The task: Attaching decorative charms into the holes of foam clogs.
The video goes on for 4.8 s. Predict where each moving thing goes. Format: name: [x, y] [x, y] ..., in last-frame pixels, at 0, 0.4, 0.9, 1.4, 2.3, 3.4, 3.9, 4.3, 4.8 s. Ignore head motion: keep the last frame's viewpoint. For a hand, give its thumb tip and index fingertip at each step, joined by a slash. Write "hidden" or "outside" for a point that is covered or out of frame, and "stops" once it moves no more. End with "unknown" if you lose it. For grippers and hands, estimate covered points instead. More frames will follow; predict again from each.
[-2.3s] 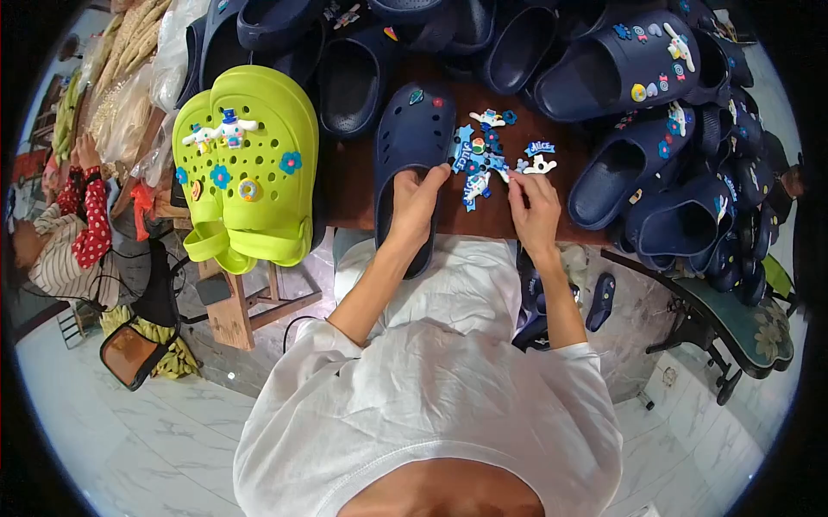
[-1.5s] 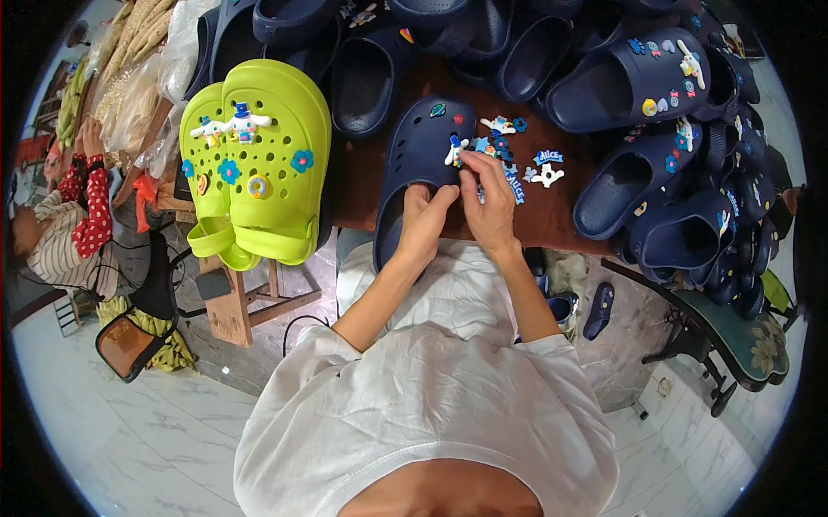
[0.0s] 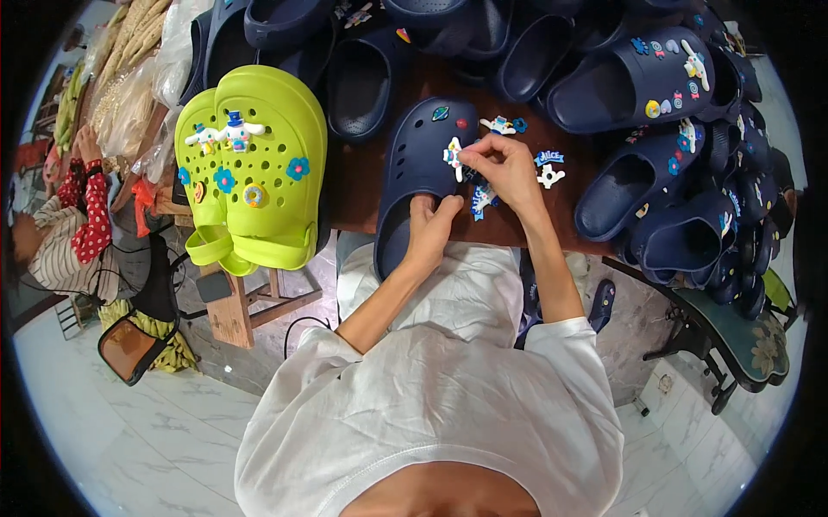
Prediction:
navy foam clog with planet charm: [419, 172] [423, 171] [423, 169] [424, 172] [421, 188] [419, 193] [433, 187] [418, 190] [419, 185]
white cartoon puppy charm: [454, 158] [452, 155] [450, 153] [451, 154] [482, 197] hidden [466, 201] [442, 198] [443, 186]
blue Alice banner charm: hidden hidden hidden hidden [461, 169] [432, 173] [415, 173] [388, 183] [389, 173]
left hand: [456, 196]/[456, 176] [456, 194]/[459, 182] [403, 182]/[418, 173] [394, 169]/[409, 160] [418, 192]/[431, 176] [415, 180]/[423, 176] [409, 178]/[415, 178] [381, 185]/[398, 180] [391, 182]/[403, 174]
right hand: [465, 153]/[467, 151] [459, 154]/[465, 155] [539, 192]/[541, 187] [514, 202]/[521, 190] [484, 160]/[474, 153] [460, 170]/[452, 155] [528, 215]/[524, 205] [530, 198]/[534, 181] [531, 181]/[533, 167]

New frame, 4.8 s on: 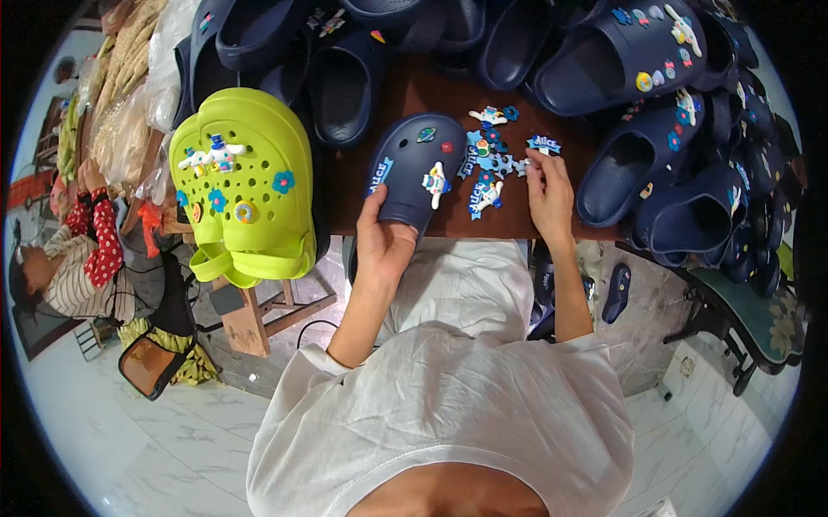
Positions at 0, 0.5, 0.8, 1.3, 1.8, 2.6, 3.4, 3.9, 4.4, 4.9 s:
navy foam clog with planet charm: [411, 185] [408, 184] [411, 188] [417, 199] [419, 215] [420, 218] [415, 215] [413, 212] [390, 191] [402, 187]
white cartoon puppy charm: [436, 184] [441, 183] [447, 187] [461, 200] [482, 215] [484, 211] [478, 215] [473, 213] [410, 195] [424, 190]
blue Alice banner charm: [380, 176] [384, 179] [389, 180] [404, 190] [436, 199] [441, 203] [432, 199] [424, 196] [353, 192] [369, 191]
small lavender charm: [521, 167] [521, 168] [510, 165] [472, 190] [467, 170] [463, 172] [457, 169] [449, 164] [375, 153] [388, 150]
pile of blue and white charms: [489, 159] [489, 159] [489, 159] [489, 159] [489, 159] [489, 159] [489, 159] [489, 159] [489, 159] [488, 142]
left hand: [383, 185]/[395, 175] [405, 190]/[410, 178] [413, 195]/[419, 183] [430, 207]/[432, 195] [460, 227]/[456, 206] [465, 231]/[466, 220] [458, 228]/[450, 208] [449, 223]/[447, 203] [374, 207]/[380, 190] [387, 202]/[394, 184]
right hand: [528, 170]/[529, 155] [521, 174]/[523, 162] [514, 173]/[514, 159] [481, 195]/[477, 178] [475, 178]/[472, 157] [476, 179]/[473, 161] [476, 170]/[479, 156] [464, 171]/[461, 155] [491, 200]/[495, 178] [463, 179]/[467, 160]

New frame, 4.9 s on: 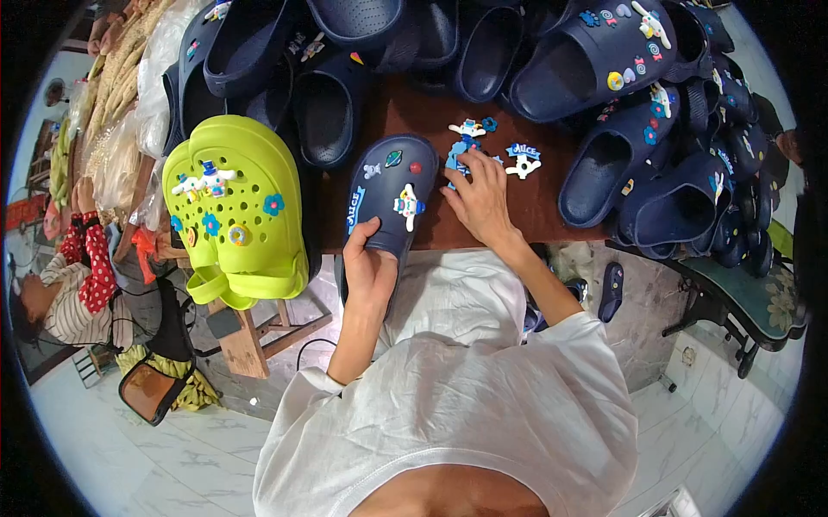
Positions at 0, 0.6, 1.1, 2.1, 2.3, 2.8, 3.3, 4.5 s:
navy foam clog with planet charm: [387, 204] [395, 200] [397, 195] [387, 199] [384, 204] [423, 192] [444, 219] [718, 190]
white cartoon puppy charm: [409, 206] [420, 193] [430, 189] [427, 186] [422, 184] [489, 172] [506, 200] [744, 184]
blue Alice banner charm: [356, 209] [364, 198] [369, 194] [363, 196] [356, 203] [394, 181] [422, 204] [746, 155]
small lavender charm: [371, 169] [382, 160] [391, 155] [387, 154] [378, 155] [439, 116] [475, 139] hidden
pile of blue and white charms: [467, 154] [471, 172] [470, 172] [482, 172] stops
left hand: [373, 219]/[379, 201] [386, 203]/[392, 188] [400, 201]/[402, 188] [417, 203]/[415, 192] [412, 204]/[414, 194] [469, 198]/[466, 178] [490, 227]/[483, 192] [636, 253]/[671, 211]
right hand: [447, 192]/[449, 173] [481, 166]/[496, 135] [493, 173]/[494, 157] [438, 195]/[443, 168] [440, 227]/[449, 197] [456, 251]/[472, 204] [517, 211]/[516, 154] [648, 211]/[641, 183]

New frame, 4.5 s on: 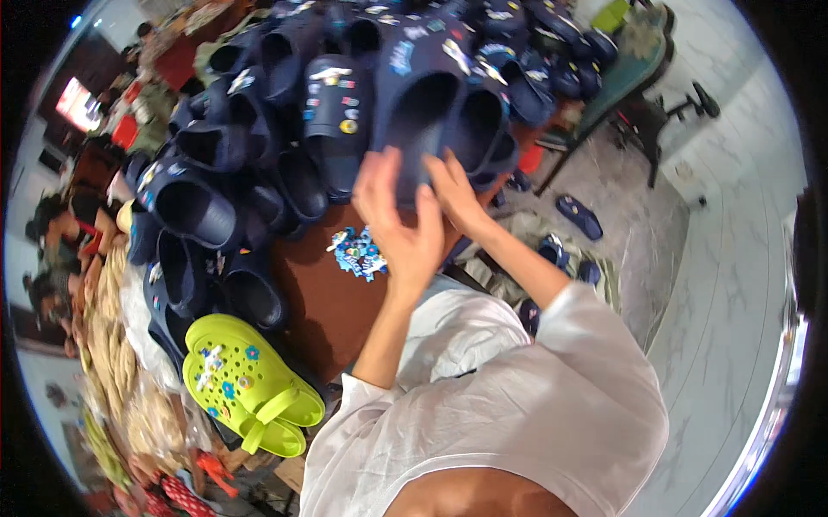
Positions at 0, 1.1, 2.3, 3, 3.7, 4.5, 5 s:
navy foam clog with planet charm: [422, 93] [422, 125] stops
blue Alice banner charm: [401, 58] hidden [451, 54] stops
navy foam clog with flower charm: hidden hidden hidden [506, 294] [336, 331] [334, 319] [334, 319]
left hand: [421, 188]/[389, 151] [415, 186]/[386, 166] [423, 312]/[422, 297] [412, 300]/[416, 288] [337, 353]/[333, 342] [347, 350]/[328, 343] [346, 297]/[349, 292]
right hand: [430, 157]/[420, 149] [539, 291]/[542, 282] [491, 286]/[493, 274] [525, 287]/[532, 270] [395, 377]/[381, 373] [373, 295]/[369, 289] [341, 287]/[342, 276]

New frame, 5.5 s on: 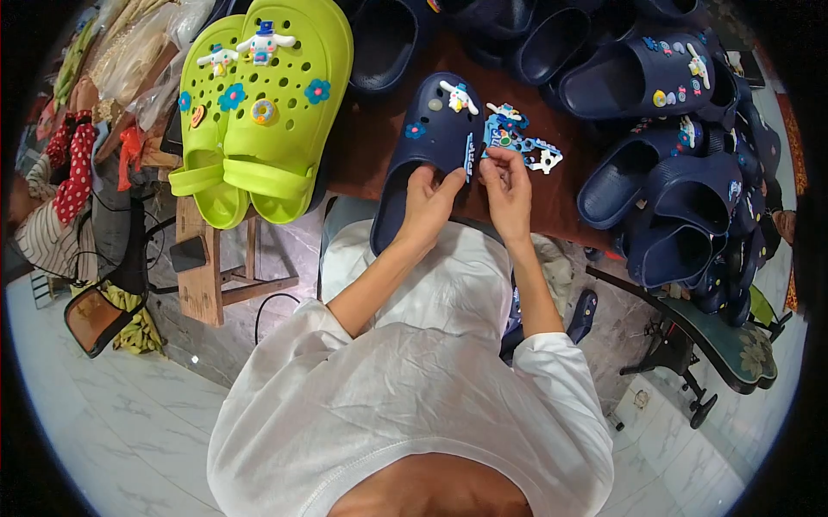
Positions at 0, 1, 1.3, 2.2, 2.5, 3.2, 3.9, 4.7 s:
blue Alice banner charm: [470, 155] [476, 148] [469, 153] [462, 150] [465, 148] [459, 150] [449, 143] [462, 147]
navy foam clog with Alice charm: hidden hidden hidden [572, 313] [572, 313] hidden hidden [525, 312]
left hand: [461, 173]/[460, 164] [462, 172]/[461, 161] [458, 171]/[457, 173] [427, 146]/[438, 156] [440, 148]/[444, 156] [443, 157]/[435, 151] [431, 153]/[420, 142] [449, 154]/[443, 148]
right hand: [481, 163]/[486, 153] [478, 150]/[483, 150] [478, 156]/[480, 146] [449, 178]/[460, 159] [461, 202]/[468, 184] [513, 292]/[520, 279] [500, 284]/[507, 269] [521, 298]/[529, 289]

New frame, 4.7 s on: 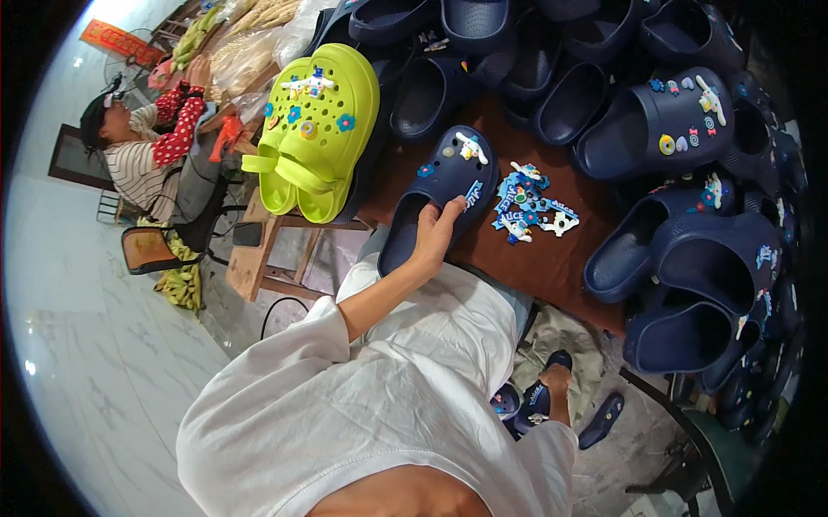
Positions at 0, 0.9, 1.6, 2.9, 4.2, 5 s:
navy foam clog with flower charm: [440, 196] [403, 231] [383, 220] [753, 197] [752, 206] [752, 206]
blue Alice banner charm: [472, 195] [414, 252] [389, 264] hidden hidden hidden
navy foam clog with Alice charm: [541, 394] [490, 231] [445, 186] stops
navy foam clog with many colorful charms: [656, 125] [656, 125] [656, 125] [656, 125] [623, 159] [697, 103]
left hand: [459, 199]/[461, 196] [384, 245]/[394, 233] [350, 263]/[357, 239] [435, 242]/[448, 220] [455, 188]/[459, 157] [599, 122]/[600, 88]
right hand: [540, 378]/[551, 371] [477, 262]/[517, 259] [495, 191]/[495, 181] [734, 229]/[717, 232] [568, 182]/[600, 185] [680, 100]/[689, 126]

